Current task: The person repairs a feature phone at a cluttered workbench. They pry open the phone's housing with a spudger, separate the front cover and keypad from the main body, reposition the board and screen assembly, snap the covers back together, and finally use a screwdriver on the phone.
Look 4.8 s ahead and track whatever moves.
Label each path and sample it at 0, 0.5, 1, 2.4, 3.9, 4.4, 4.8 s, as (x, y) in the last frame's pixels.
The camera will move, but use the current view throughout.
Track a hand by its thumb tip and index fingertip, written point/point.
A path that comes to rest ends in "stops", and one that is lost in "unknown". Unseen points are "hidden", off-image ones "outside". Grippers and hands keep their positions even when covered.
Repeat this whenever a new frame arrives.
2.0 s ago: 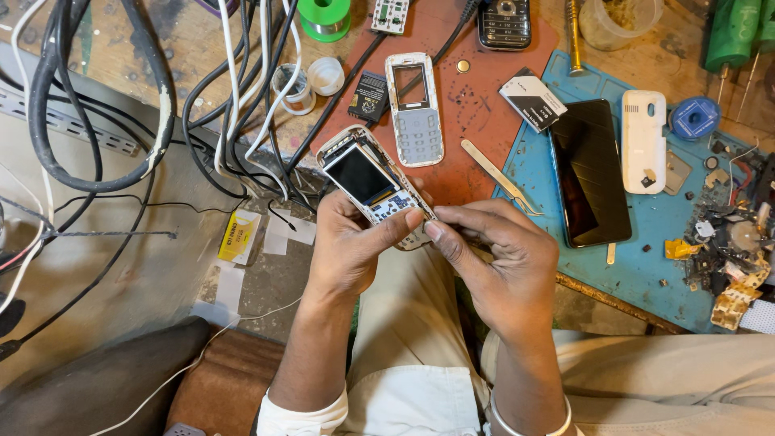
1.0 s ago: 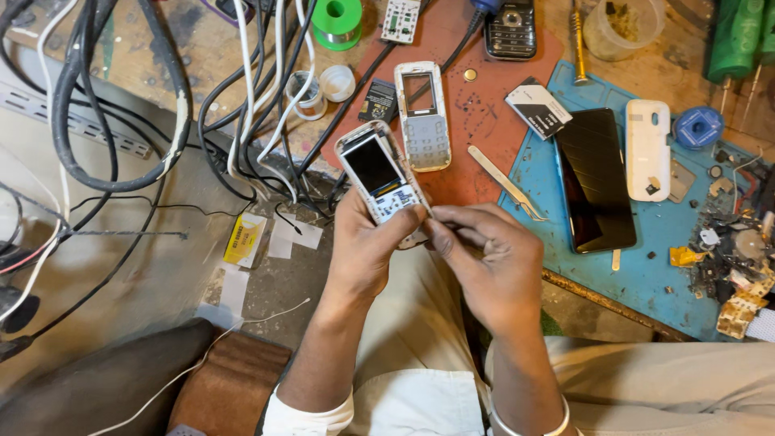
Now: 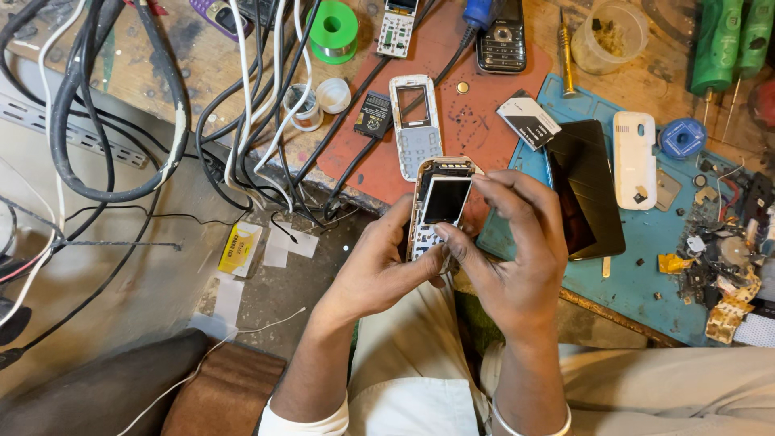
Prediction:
feature phone body with screen and board: (440, 210) (436, 210) (449, 217) (462, 223) (465, 230) (472, 242) (470, 242)
left hand: (441, 253)/(448, 215) (425, 261)/(443, 199) (438, 222)/(450, 221) (452, 236)/(458, 223) (456, 240)/(461, 229) (458, 250)/(460, 251) (452, 250)/(452, 251)
right hand: (442, 228)/(482, 182) (480, 219)/(504, 192) (473, 222)/(496, 209) (466, 218)/(498, 194) (465, 222)/(485, 209) (476, 226)/(489, 192) (480, 228)/(487, 199)

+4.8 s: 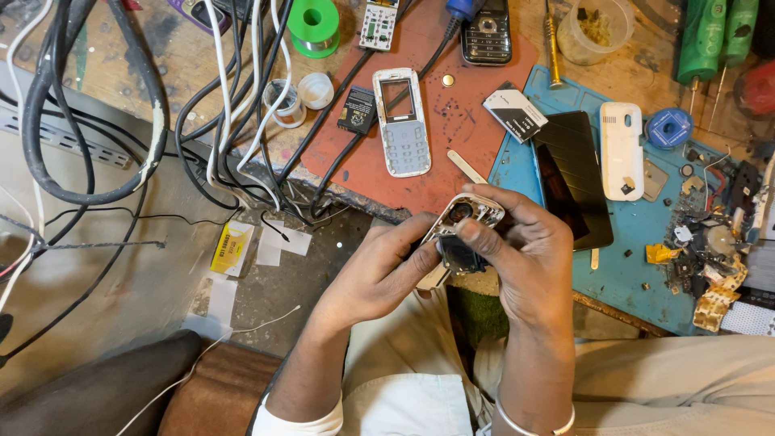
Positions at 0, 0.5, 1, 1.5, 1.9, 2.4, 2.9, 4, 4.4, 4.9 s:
feature phone body with screen and board: (458, 237) (444, 227) (450, 228) (450, 226) (453, 226) (458, 228) (439, 223) (432, 233) (437, 229) (405, 202)
left hand: (440, 246)/(440, 246) (428, 236)/(440, 232) (434, 239)/(441, 234) (431, 235)/(445, 223) (437, 240)/(446, 223) (443, 243)/(450, 232) (427, 224)/(443, 217) (421, 218)/(419, 202) (427, 225)/(423, 197) (368, 190)/(377, 162)
right hand: (467, 223)/(474, 193) (484, 218)/(486, 178) (486, 210)/(491, 184) (485, 210)/(488, 180) (485, 204)/(487, 179) (484, 209)/(487, 189) (464, 236)/(486, 169) (458, 213)/(461, 188) (458, 217)/(459, 186) (478, 209)/(468, 176)

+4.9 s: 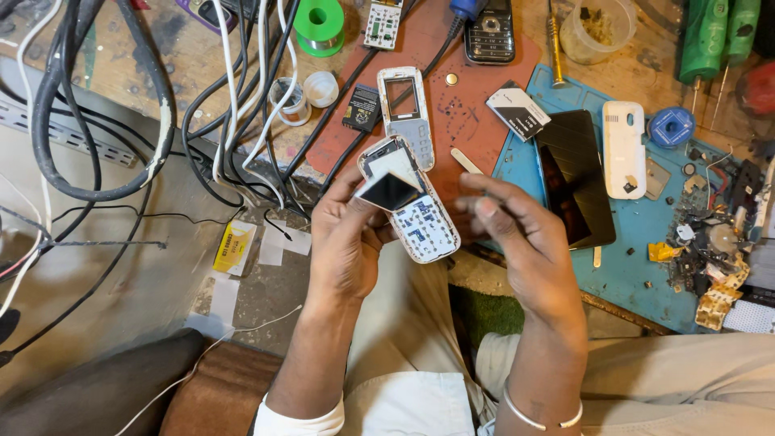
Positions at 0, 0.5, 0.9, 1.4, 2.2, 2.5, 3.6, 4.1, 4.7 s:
feature phone body with screen and board: (409, 200) (431, 205) (405, 202) (345, 186) (381, 179) (379, 181) (380, 188) (383, 188) (389, 187)
white front cover with keypad: (406, 119) (406, 119) (406, 119) (412, 118) (511, 145) (471, 169) (412, 158) stops
left hand: (372, 187)/(381, 160) (385, 187)/(405, 159) (353, 170)/(390, 154) (294, 165)/(337, 134) (333, 163)/(372, 129) (330, 162)/(374, 133) (388, 195)/(349, 128) (389, 196)/(351, 127) (397, 195)/(354, 129)
right hand: (481, 206)/(471, 174) (452, 213)/(464, 172) (484, 190)/(494, 169) (397, 148)/(433, 122) (546, 147)/(522, 132) (467, 168)/(478, 131) (460, 148)/(450, 141) (456, 172)/(445, 164) (422, 173)/(416, 170)

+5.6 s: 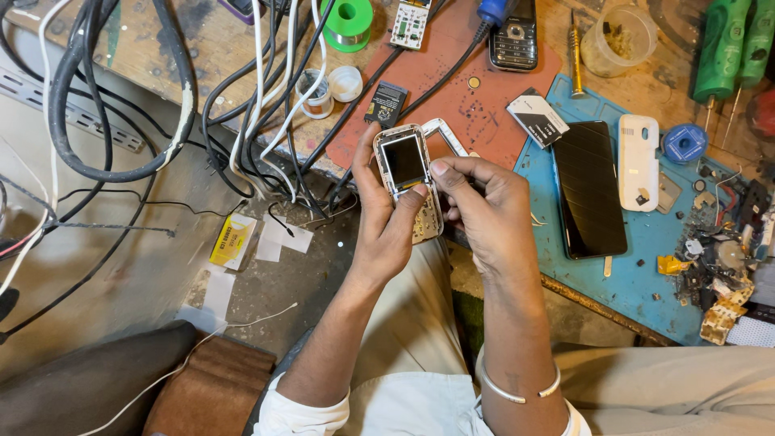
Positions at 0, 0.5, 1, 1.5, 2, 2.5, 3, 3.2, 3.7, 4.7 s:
feature phone body with screen and board: (408, 184) (408, 184) (406, 187) (403, 188) (404, 188) (400, 186) (400, 188) (399, 187) (402, 186) (424, 201)
left hand: (417, 190)/(375, 127) (416, 191)/(375, 128) (413, 192)/(374, 130) (410, 195)/(373, 128) (412, 194)/(373, 129) (407, 190)/(369, 126) (406, 195)/(370, 128) (407, 194)/(372, 127) (404, 178)/(376, 127) (429, 201)/(412, 147)
right hand: (441, 168)/(434, 168) (444, 167)/(436, 169) (436, 172)/(431, 169) (432, 170)/(425, 175) (433, 171)/(424, 172) (427, 182)/(426, 164) (429, 184)/(425, 174) (428, 182)/(426, 173) (462, 168)/(469, 155) (455, 186)/(459, 151)

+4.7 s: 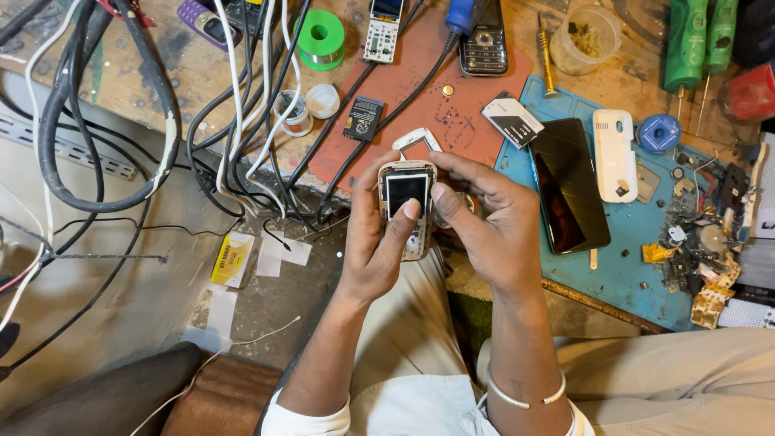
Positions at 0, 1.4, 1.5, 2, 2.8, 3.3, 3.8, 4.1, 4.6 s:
feature phone body with screen and board: (407, 208) (379, 182) (383, 184) (388, 190) (387, 193) (380, 197) (387, 198) (378, 195) (458, 200)
white front cover with keypad: (423, 150) (429, 151) (400, 158) (391, 185) (389, 199) (381, 203) (387, 204) (377, 202) (457, 210)
left hand: (411, 208)/(391, 157) (341, 170)/(340, 126) (348, 173)/(340, 127) (362, 183)/(348, 137) (335, 156)/(362, 175) (322, 165)/(349, 184) (303, 172)/(343, 185) (255, 189)/(315, 193) (433, 218)/(420, 179)
right hand: (435, 192)/(437, 157) (436, 175)/(441, 147) (412, 181)/(421, 140) (389, 224)/(390, 169) (415, 213)/(419, 185) (408, 207)/(408, 187) (434, 209)/(422, 194) (441, 214)/(427, 178) (460, 219)/(466, 185)

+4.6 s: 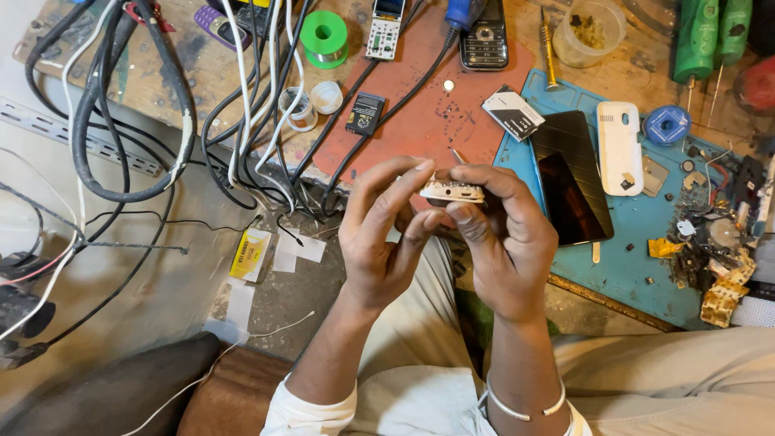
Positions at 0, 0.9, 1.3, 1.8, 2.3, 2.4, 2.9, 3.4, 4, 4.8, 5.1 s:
feature phone body with screen and board: (452, 190) (411, 198) (406, 198) (408, 190) (409, 189) (413, 184) (423, 202) (432, 188) (358, 194) (387, 191) (380, 192)
white front cover with keypad: (452, 200) (408, 211) (403, 212) (408, 203) (409, 199) (413, 193) (423, 211) (432, 196) (349, 196) (384, 193) (377, 194)
left hand: (428, 208)/(414, 169) (363, 217)/(370, 188) (412, 211)/(396, 188) (380, 211)/(363, 189) (369, 201)/(366, 176) (379, 192)/(373, 160) (424, 211)/(410, 181) (416, 205)/(407, 176) (359, 185)/(370, 132) (387, 178)/(381, 152) (360, 170)/(362, 133)
right hand: (454, 208)/(461, 176) (428, 214)/(437, 173) (427, 211)/(422, 181) (456, 208)/(462, 167) (472, 213)/(468, 174) (474, 209)/(469, 173) (443, 213)/(442, 188) (453, 207)/(453, 166) (513, 163)/(520, 152) (444, 105)/(447, 109) (444, 104)/(442, 105)

